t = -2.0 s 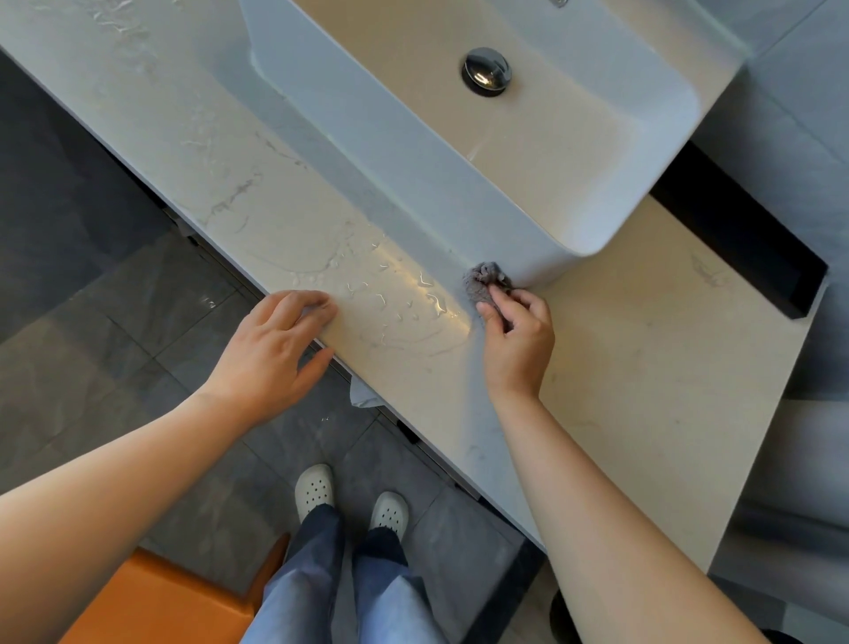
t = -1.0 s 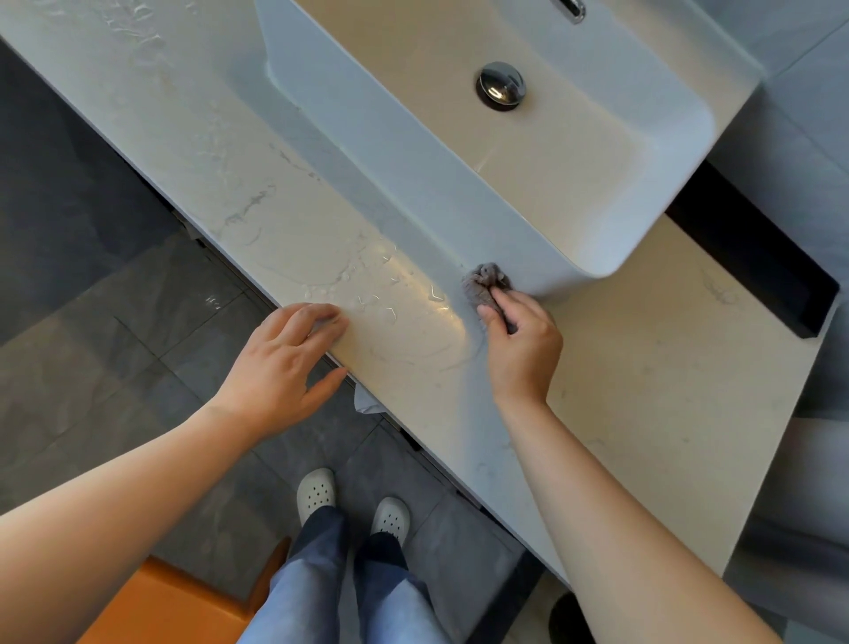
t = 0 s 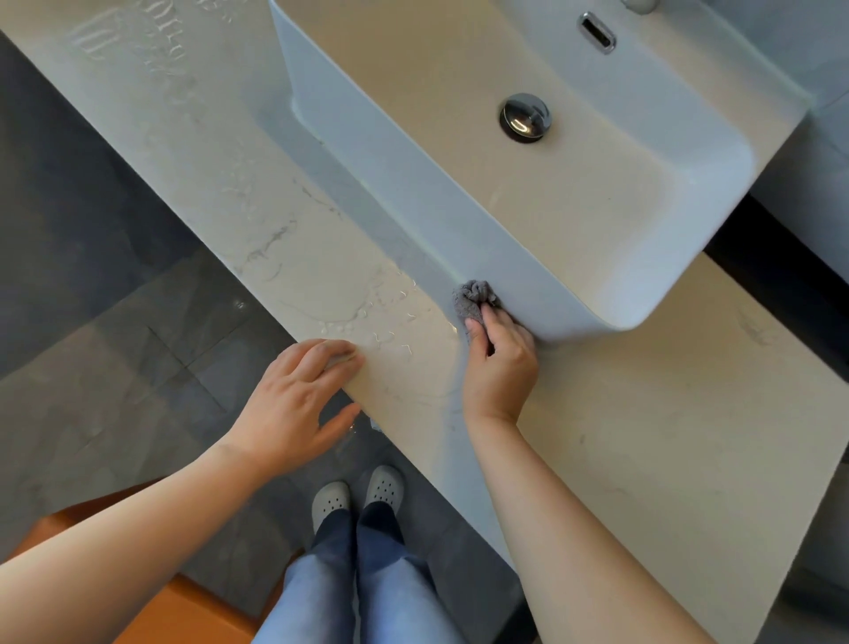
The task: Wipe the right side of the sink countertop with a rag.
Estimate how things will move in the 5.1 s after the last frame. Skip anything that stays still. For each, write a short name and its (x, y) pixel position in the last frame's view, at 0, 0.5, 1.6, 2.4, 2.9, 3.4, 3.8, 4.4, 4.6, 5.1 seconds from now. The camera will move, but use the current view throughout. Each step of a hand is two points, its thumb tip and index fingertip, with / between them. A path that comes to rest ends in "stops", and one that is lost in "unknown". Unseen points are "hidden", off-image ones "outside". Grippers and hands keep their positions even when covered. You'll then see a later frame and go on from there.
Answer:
small gray rag: (475, 303) (431, 324) (468, 296) (341, 358) (452, 278) (436, 263) (342, 312) (423, 251) (420, 247) (351, 263)
left hand: (357, 404)/(355, 366) (313, 341)/(297, 302) (306, 340)/(294, 300) (279, 322)/(291, 299) (280, 321)/(287, 297) (272, 308)/(282, 291) (245, 292)/(249, 259) (256, 293)/(247, 260) (256, 291)/(247, 258) (246, 291)/(247, 257)
right hand: (470, 322)/(481, 306) (431, 343)/(441, 327) (464, 316)/(477, 303) (344, 380)/(353, 355) (449, 299)/(460, 283) (431, 282)/(445, 269) (341, 337)/(352, 315) (421, 270)/(435, 253) (415, 265)/(428, 253) (348, 288)/(360, 267)

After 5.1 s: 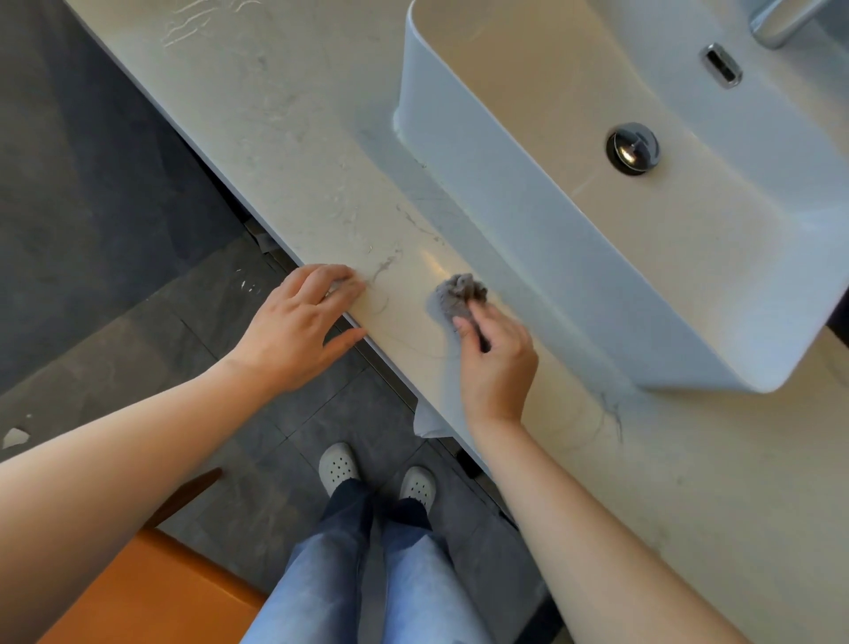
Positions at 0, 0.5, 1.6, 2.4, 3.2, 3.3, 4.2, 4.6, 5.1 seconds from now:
small gray rag: (460, 297) (438, 323) (430, 274) (488, 241) (408, 228) (379, 256) (436, 177) (359, 222) (406, 178)
left hand: (362, 328)/(353, 286) (348, 301)/(337, 255) (348, 296)/(339, 250) (303, 272)/(310, 243) (293, 268)/(298, 228) (290, 266)/(298, 226) (284, 269)/(299, 223) (275, 255)/(290, 220) (250, 218)/(249, 179)
right hand: (457, 323)/(469, 302) (436, 349)/(449, 319) (432, 295)/(440, 280) (480, 263)/(496, 246) (408, 253)/(422, 233) (380, 286)/(392, 262) (431, 197)/(444, 184) (358, 250)/(372, 229) (400, 205)/(417, 183)

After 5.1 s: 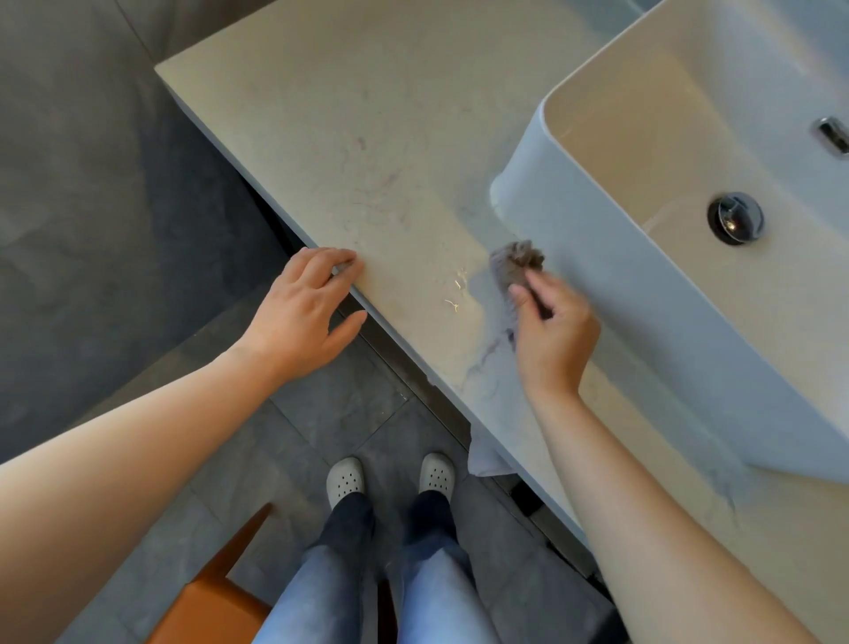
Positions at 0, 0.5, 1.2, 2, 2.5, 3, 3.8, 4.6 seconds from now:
small gray rag: (517, 264) (524, 242) (415, 311) (510, 232) (497, 216) (444, 225) (482, 193) (368, 243)
left hand: (363, 309)/(354, 264) (362, 323)/(354, 264) (352, 312)/(356, 267) (364, 317)/(356, 270) (359, 282)/(355, 267) (314, 249)/(315, 209) (300, 246)/(315, 206) (281, 230)/(309, 210)
right hand: (512, 292)/(528, 268) (519, 261)/(530, 246) (421, 337)/(427, 309) (508, 256)/(518, 239) (494, 236)/(505, 221) (443, 251)/(454, 229) (479, 214)/(493, 202) (369, 269)/(379, 242)

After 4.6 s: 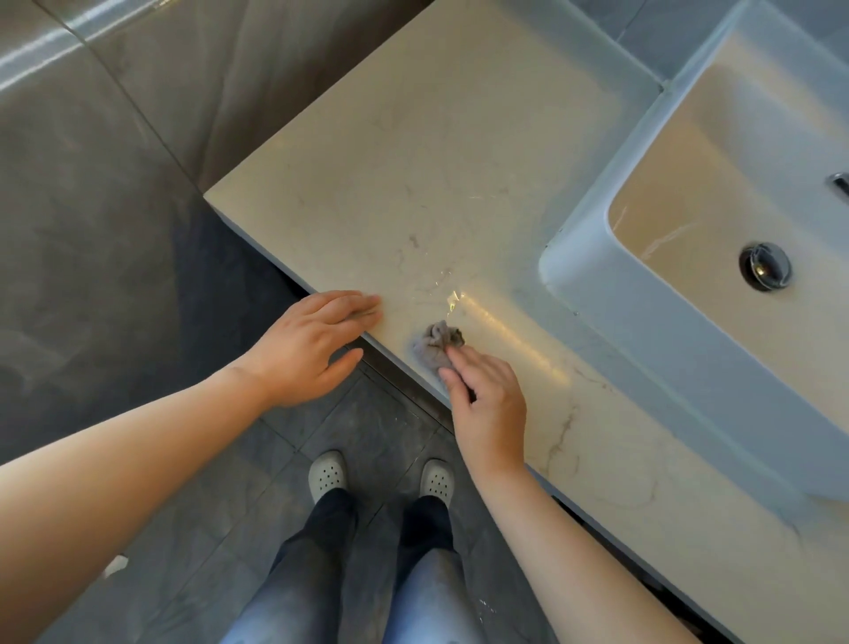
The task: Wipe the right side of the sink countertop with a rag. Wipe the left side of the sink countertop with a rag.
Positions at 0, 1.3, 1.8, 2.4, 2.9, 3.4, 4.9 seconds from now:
small gray rag: (440, 345) (522, 7) outside outside outside outside (582, 15)
left hand: (361, 349)/(375, 317) (377, 33)/(364, 14) (412, 22)/(396, 64) stops
right hand: (445, 371)/(451, 343) outside outside outside outside (525, 2)/outside (584, 33)/(590, 17)

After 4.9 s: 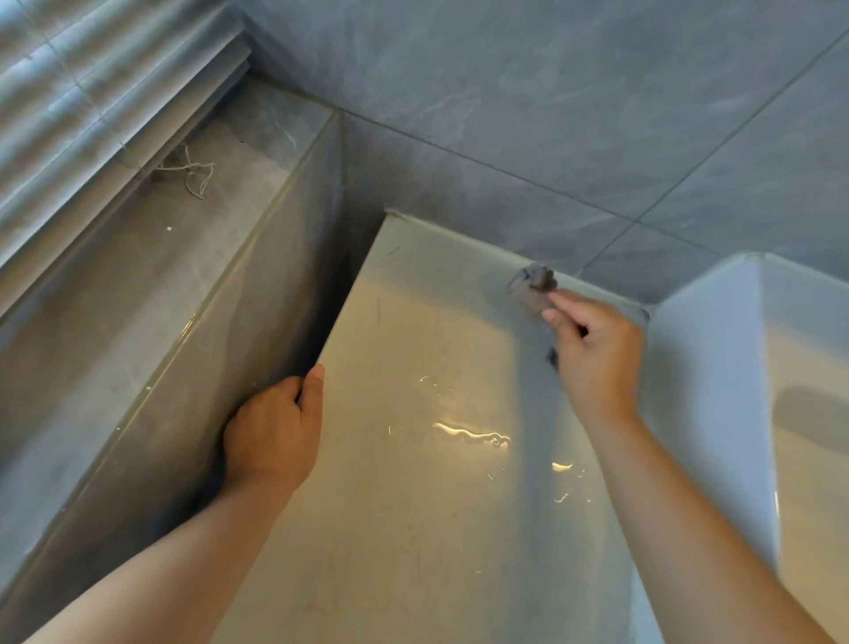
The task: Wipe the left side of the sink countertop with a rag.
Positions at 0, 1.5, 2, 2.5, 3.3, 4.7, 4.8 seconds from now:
small gray rag: (535, 291) (589, 293) (573, 378) (622, 297) (576, 419) (588, 451) (588, 427)
left hand: (310, 364)/(306, 404) (310, 365)/(304, 401) (312, 364)/(307, 406) (311, 365)/(305, 407) (311, 365)/(307, 407) (307, 449)/(293, 450) (305, 448)/(294, 448)
right hand: (547, 315)/(547, 292) (604, 316)/(605, 300) (588, 405)/(592, 383) (627, 323)/(623, 307) (588, 448)/(593, 424) (605, 472)/(615, 442) (601, 445)/(608, 421)

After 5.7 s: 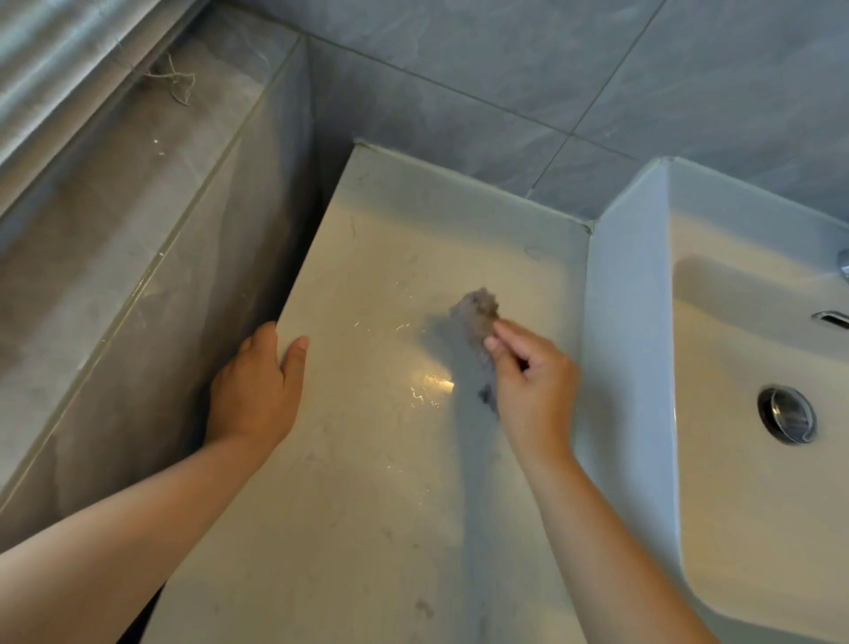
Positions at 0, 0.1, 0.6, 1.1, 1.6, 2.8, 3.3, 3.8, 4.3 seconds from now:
small gray rag: (478, 327) (489, 290) (425, 330) (452, 312) (402, 275) (307, 356) (292, 252) (379, 333) (413, 484)
left hand: (300, 338)/(283, 342) (301, 338)/(282, 343) (299, 339)/(279, 342) (298, 338)/(278, 339) (298, 338)/(281, 339) (261, 385)/(271, 371) (263, 384)/(270, 373) (256, 383)/(258, 360) (356, 399)/(370, 349)
right hand: (488, 342)/(492, 318) (500, 303)/(502, 282) (443, 353)/(438, 335) (464, 325)/(468, 298) (416, 294)/(411, 278) (333, 365)/(318, 347) (308, 263)/(300, 248) (384, 300)/(364, 290) (384, 401)/(366, 408)

